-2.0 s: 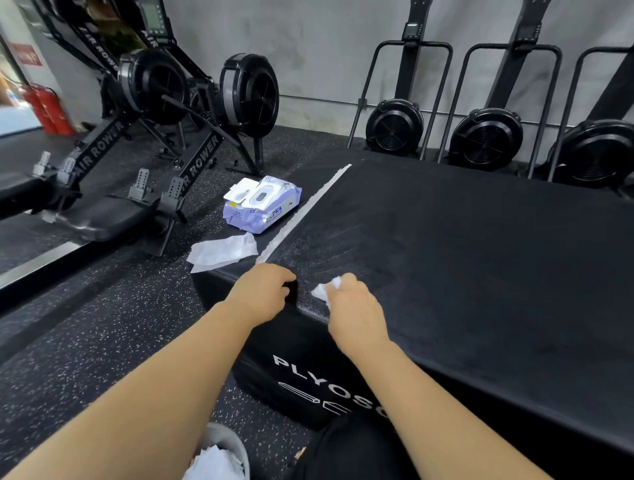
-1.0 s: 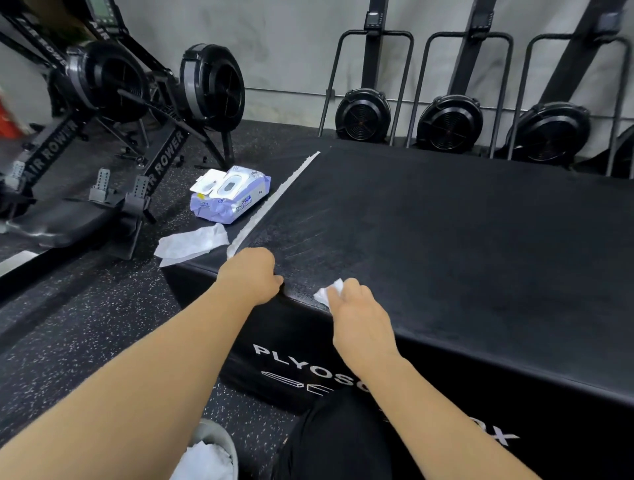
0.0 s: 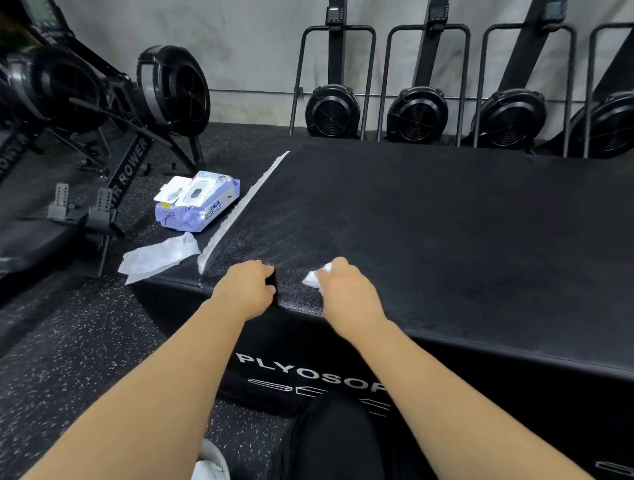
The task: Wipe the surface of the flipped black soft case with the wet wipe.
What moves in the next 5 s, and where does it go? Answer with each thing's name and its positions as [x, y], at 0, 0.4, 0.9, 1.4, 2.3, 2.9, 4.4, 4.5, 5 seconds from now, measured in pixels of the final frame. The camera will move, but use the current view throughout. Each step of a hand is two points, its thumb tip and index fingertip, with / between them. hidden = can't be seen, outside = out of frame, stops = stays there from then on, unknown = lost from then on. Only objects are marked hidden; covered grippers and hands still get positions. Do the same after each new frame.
folded white wet wipe: [316, 278] [375, 265] [291, 273] [369, 245] [370, 232] [290, 259] [383, 207] [380, 209] [314, 221]
left hand: [269, 283]/[267, 269] [269, 283]/[269, 269] [269, 283]/[269, 268] [269, 283]/[269, 271] [268, 284]/[268, 275] [281, 276]/[272, 269] [324, 266]/[299, 229] stops
right hand: [333, 290]/[319, 272] [383, 280]/[374, 266] [313, 286]/[302, 274] [382, 256]/[371, 245] [377, 230]/[381, 231] [296, 257]/[297, 247] [388, 206]/[393, 200] [381, 209]/[387, 200] [317, 216]/[321, 213]

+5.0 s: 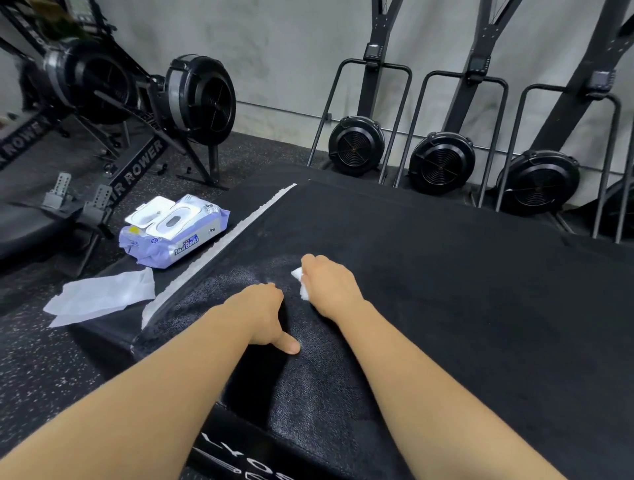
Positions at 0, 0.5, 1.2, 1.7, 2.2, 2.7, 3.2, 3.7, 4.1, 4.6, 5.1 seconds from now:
folded white wet wipe: [300, 281] [382, 262] [324, 272] [385, 254] [323, 260] [403, 236] [339, 234] [404, 228] [360, 226] [394, 222] [379, 221]
left hand: [298, 350]/[279, 291] [299, 349]/[281, 286] [299, 348]/[277, 295] [300, 340]/[277, 308] [336, 288]/[306, 264] [354, 269]/[327, 239] [357, 270]/[337, 244] [356, 273]/[334, 226] [356, 274]/[333, 226] [356, 274]/[333, 227] [367, 263]/[338, 221]
right hand: [305, 276]/[311, 274] [386, 261]/[392, 256] [334, 270]/[335, 269] [388, 259]/[394, 250] [332, 261]/[335, 258] [412, 239]/[412, 234] [347, 247]/[347, 236] [415, 234]/[415, 228] [367, 226]/[366, 224] [404, 226]/[401, 220] [368, 230]/[366, 220]

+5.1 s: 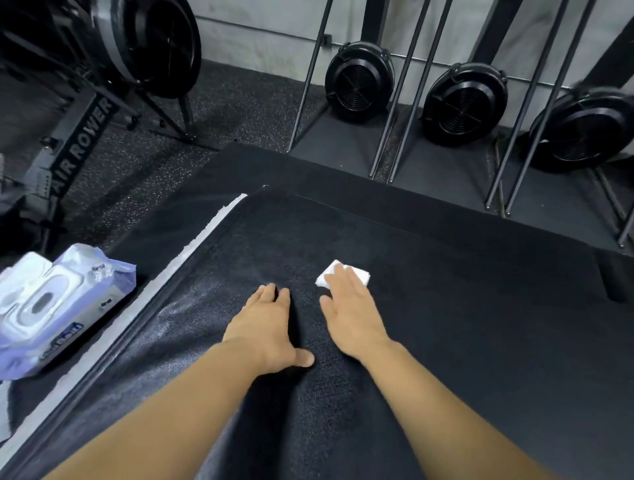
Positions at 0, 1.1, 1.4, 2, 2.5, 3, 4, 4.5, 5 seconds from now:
folded white wet wipe: [343, 275] [320, 242] [394, 246] [339, 219] [410, 241] [333, 209] [366, 250] [451, 248] [388, 274]
left hand: [314, 356]/[284, 277] [338, 343]/[300, 263] [341, 342]/[300, 265] stops
right hand: [324, 292]/[326, 269] [302, 257]/[304, 244] [376, 262]/[377, 243] [311, 233]/[327, 213] [386, 257]/[397, 241] [303, 221]/[320, 206] [331, 271]/[352, 245] [426, 261]/[436, 244] [349, 295]/[374, 268]

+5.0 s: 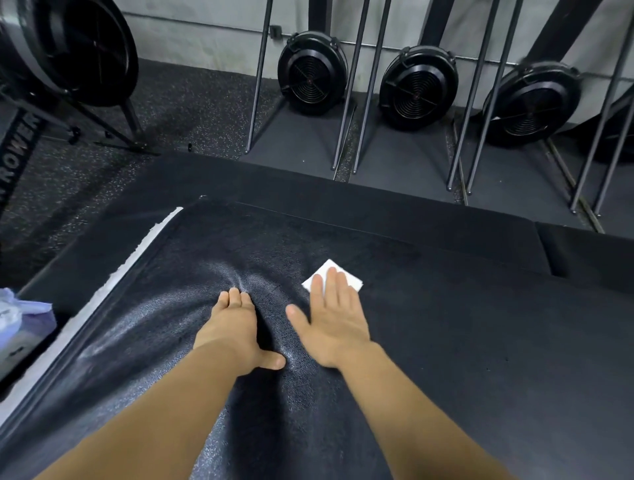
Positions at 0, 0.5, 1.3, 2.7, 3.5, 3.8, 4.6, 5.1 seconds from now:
folded white wet wipe: [332, 277] [349, 259] [304, 300] [375, 286] [284, 359] [364, 318] [274, 391] [376, 333]
left hand: [286, 360]/[241, 283] [286, 360]/[242, 283] [287, 359]/[243, 284] [285, 361]/[243, 284] [251, 428]/[227, 343] stops
right hand: [292, 306]/[319, 272] [329, 281]/[341, 250] [277, 331]/[291, 290] [360, 307]/[365, 275] [257, 406]/[270, 348] [346, 347]/[353, 303] [258, 436]/[263, 374] [344, 353]/[365, 320]

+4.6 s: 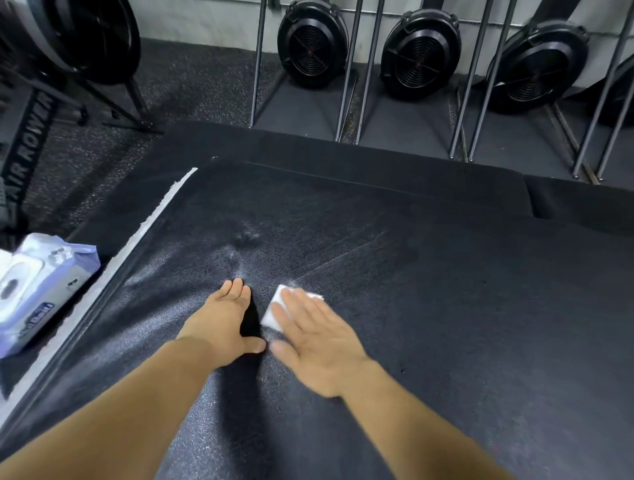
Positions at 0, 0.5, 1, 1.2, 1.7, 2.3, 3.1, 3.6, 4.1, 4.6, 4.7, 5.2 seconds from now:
folded white wet wipe: [285, 307] [372, 264] [285, 324] [353, 279] [319, 306] [358, 296] [285, 352] [371, 295] [247, 411] [358, 329] [363, 327] [251, 432]
left hand: [269, 338]/[248, 275] [268, 340]/[247, 275] [244, 354]/[237, 288] [243, 359]/[234, 288] [241, 361]/[235, 291] [239, 357]/[234, 292] [240, 358]/[233, 294] [243, 355]/[234, 292] [225, 386]/[222, 338] [201, 428]/[209, 364] [202, 427]/[209, 363] [201, 434]/[206, 369]
right hand: [274, 338]/[276, 295] [344, 279]/[362, 256] [273, 360]/[274, 313] [340, 307]/[344, 269] [283, 336]/[309, 294] [342, 319]/[348, 281] [268, 387]/[275, 335] [343, 314]/[360, 284] [212, 460]/[238, 392] [340, 348]/[347, 332] [342, 343]/[353, 327] [210, 476]/[242, 408]

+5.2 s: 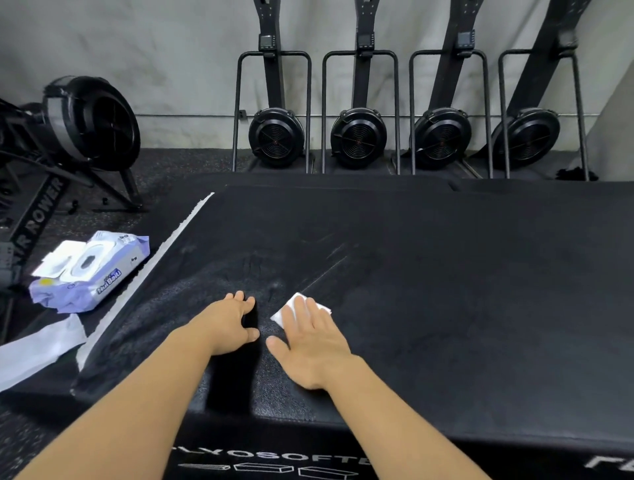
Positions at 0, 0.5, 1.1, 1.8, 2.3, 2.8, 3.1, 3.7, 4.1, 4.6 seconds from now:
folded white wet wipe: [296, 310] [357, 267] [282, 338] [343, 255] [293, 272] [338, 254] [299, 315] [362, 283] [297, 339] [349, 319]
left hand: [257, 327]/[253, 289] [256, 328]/[253, 290] [249, 337]/[247, 303] [257, 343]/[259, 301] [258, 343]/[259, 300] [256, 344]/[258, 301] [258, 344]/[259, 300] [257, 344]/[259, 301] [256, 343]/[257, 305] [235, 371]/[246, 345]
right hand: [273, 336]/[285, 303] [348, 280]/[348, 273] [255, 375]/[270, 329] [321, 266]/[331, 257] [291, 287]/[291, 280] [322, 268]/[327, 266] [289, 350]/[286, 320] [344, 300]/[353, 292] [268, 374]/[283, 336] [341, 340]/[336, 327]

